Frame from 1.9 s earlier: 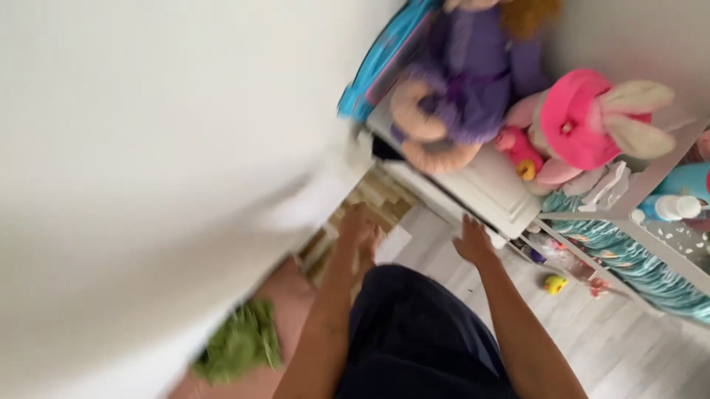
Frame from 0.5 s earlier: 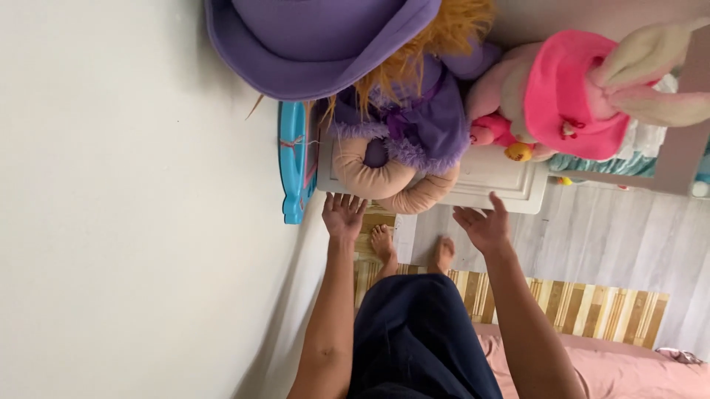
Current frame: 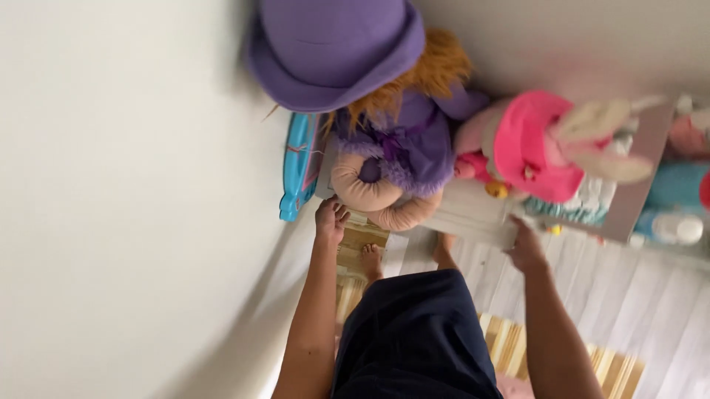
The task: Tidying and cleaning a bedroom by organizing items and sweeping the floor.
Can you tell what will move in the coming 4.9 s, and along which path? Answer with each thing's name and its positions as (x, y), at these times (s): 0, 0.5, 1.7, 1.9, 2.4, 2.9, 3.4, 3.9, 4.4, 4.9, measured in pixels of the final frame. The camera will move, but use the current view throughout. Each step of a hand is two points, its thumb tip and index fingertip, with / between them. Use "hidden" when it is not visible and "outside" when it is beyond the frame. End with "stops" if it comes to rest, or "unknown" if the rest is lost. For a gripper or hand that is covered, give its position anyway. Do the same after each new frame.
large purple doll with hat: (372, 100) (372, 100) (402, 83) (362, 89) (385, 75) (374, 81) (393, 58) (470, 50) (417, 44) (423, 57)
blue toy drawing board: (302, 161) (302, 161) (306, 149) (296, 160) (296, 160) (296, 160) (273, 162) (284, 123) (294, 139) (308, 149)
left hand: (333, 195)/(335, 192) (310, 194)/(301, 195) (337, 192)/(323, 185) (353, 203)/(327, 208) (378, 182)/(351, 190) (315, 199)/(307, 199) (293, 198)/(277, 196) (290, 193)/(283, 194) (292, 187)/(280, 186) (337, 229)/(328, 238)
right hand: (517, 226)/(520, 216) (407, 161)/(408, 158) (377, 134)/(386, 110) (366, 105)/(396, 15) outside (374, 55)/outside (359, 85)/(397, 47) (408, 61)/(468, 13) (381, 58)/(414, 21) (406, 125)/(418, 98)

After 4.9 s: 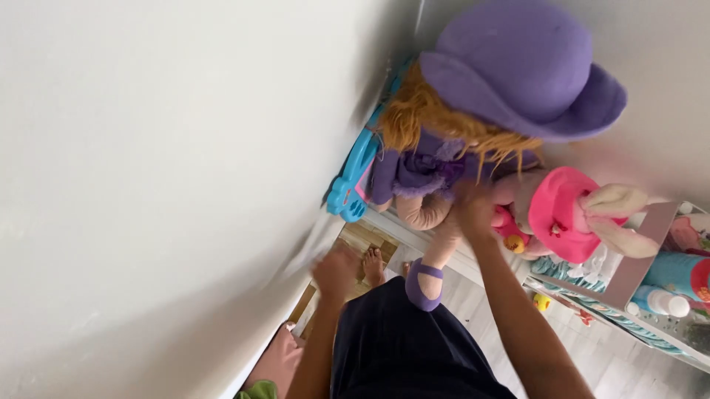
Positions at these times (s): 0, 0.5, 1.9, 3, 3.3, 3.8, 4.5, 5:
large purple doll with hat: (483, 127) (478, 137) (458, 150) (442, 136) (442, 136) (442, 136) hidden hidden
green towel: (259, 391) (259, 391) (259, 391) (259, 391) (259, 391) (259, 391) (259, 391) (243, 394)
left hand: (363, 246)/(351, 252) (428, 288)/(422, 249) (367, 230)/(336, 213) (375, 255)/(348, 245) (352, 331)/(313, 340) outside outside outside
right hand: (453, 175)/(470, 156) (429, 235)/(424, 214) (424, 257)/(431, 234) (422, 267)/(415, 234) (380, 291)/(352, 278) (379, 374)/(355, 380) outside outside

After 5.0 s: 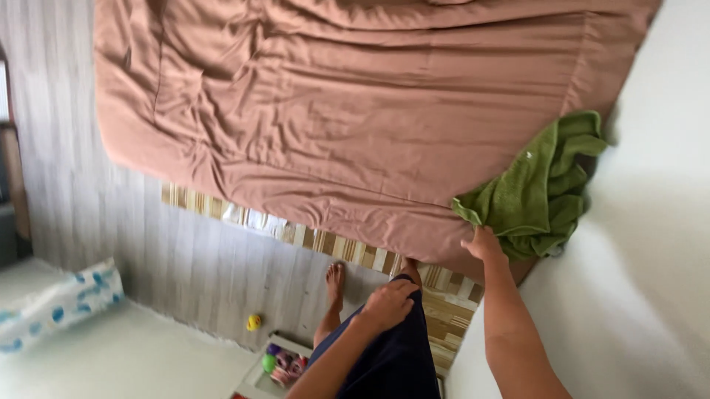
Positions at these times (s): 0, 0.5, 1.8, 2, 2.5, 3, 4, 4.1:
green towel: (538, 188) (377, 274) outside outside outside outside outside outside
left hand: (410, 301)/(415, 286) (304, 321)/(292, 297) outside outside outside outside outside outside
right hand: (465, 243)/(474, 222) (250, 330)/(251, 324) outside outside outside outside outside outside

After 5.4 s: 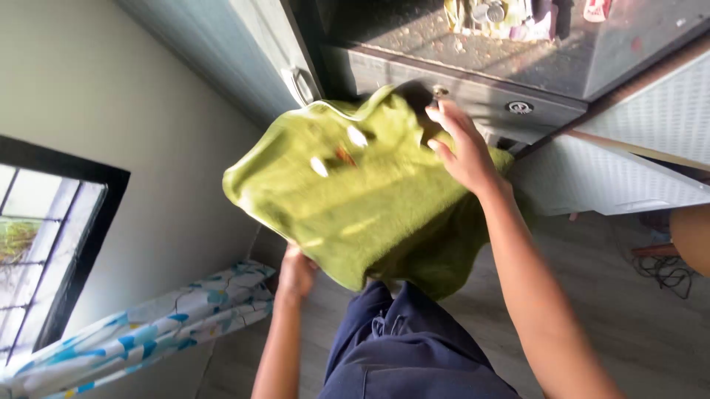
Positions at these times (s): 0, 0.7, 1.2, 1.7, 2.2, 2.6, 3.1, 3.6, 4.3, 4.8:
green towel: (361, 194) (416, 221) (406, 229) (407, 224) (415, 214) (426, 207) (478, 174) stops
dark gray cabinet door: hidden (482, 144) (482, 144) (482, 144) (482, 144) (478, 144) (506, 179) (535, 216) hidden hidden
white woven-pattern cabinet door: (616, 180) (616, 180) (616, 180) (616, 180) (616, 180) (616, 180) (616, 180) (616, 180) (579, 158) (601, 157)
left hand: (287, 235)/(304, 225) (363, 280)/(364, 274) (296, 256)/(308, 245) (270, 263)/(284, 249) (304, 253)/(312, 244) (388, 239)/(394, 210) (375, 185)/(385, 152) (582, 276)/(614, 261) (646, 191)/(665, 188) (666, 191)/(686, 185)
right hand: (439, 139)/(443, 111) (488, 177)/(500, 163) (509, 174)/(526, 155) (551, 148)/(540, 149) (544, 145)/(534, 142) (515, 190)/(515, 190) (496, 291)/(492, 287) (594, 341)/(588, 337) (590, 223)/(582, 218) (585, 200)/(577, 200)

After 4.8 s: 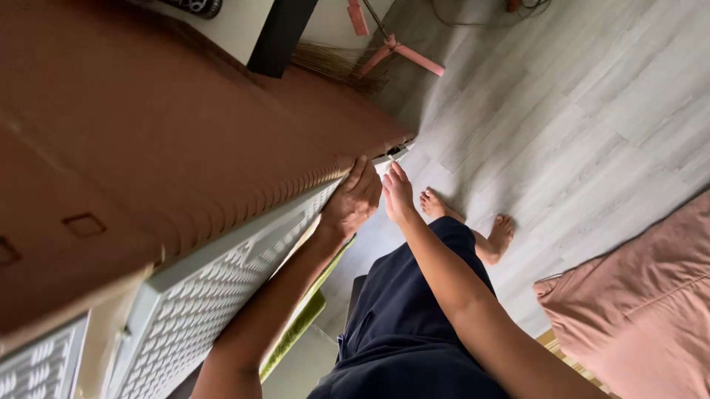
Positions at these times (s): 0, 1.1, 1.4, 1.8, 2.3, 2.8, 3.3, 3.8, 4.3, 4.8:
white woven-pattern cabinet door: (316, 227) (371, 187) (370, 185) (348, 172) stops
left hand: (368, 192)/(369, 168) (362, 204)/(371, 164) (354, 202)/(362, 167) (387, 210)/(388, 190) (467, 275)/(466, 257) (441, 144)/(434, 129) (423, 75)/(410, 64) (490, 62)/(472, 64) (507, 56)/(488, 56) (403, 32)/(388, 32)
right hand: (388, 171)/(391, 160) (402, 154)/(384, 155) (420, 155)/(414, 164) (532, 238)/(550, 235) (602, 218)/(603, 216) (534, 126)/(532, 119) (505, 30)/(504, 31) outside outside outside

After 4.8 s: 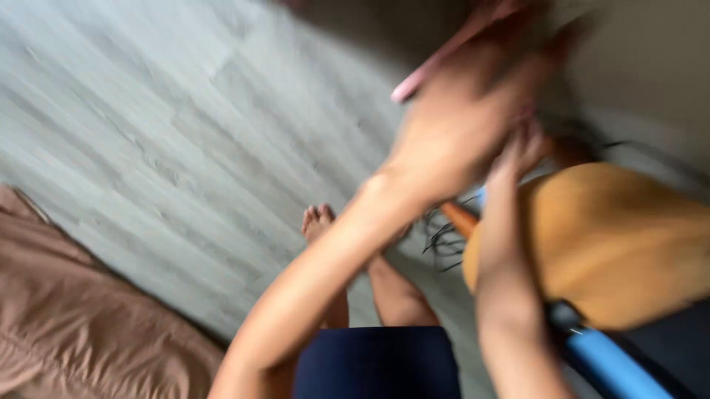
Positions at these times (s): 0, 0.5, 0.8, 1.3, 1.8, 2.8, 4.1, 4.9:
pink phone tripod: (427, 72) (479, 72) (491, 168) (358, 281) (362, 276) (353, 294) (390, 254) (314, 366)
pink hair tie: (526, 115) outside hidden hidden hidden hidden hidden hidden
left hand: (504, 119)/(533, 80) outside unknown
right hand: (523, 123)/(528, 111) outside unknown

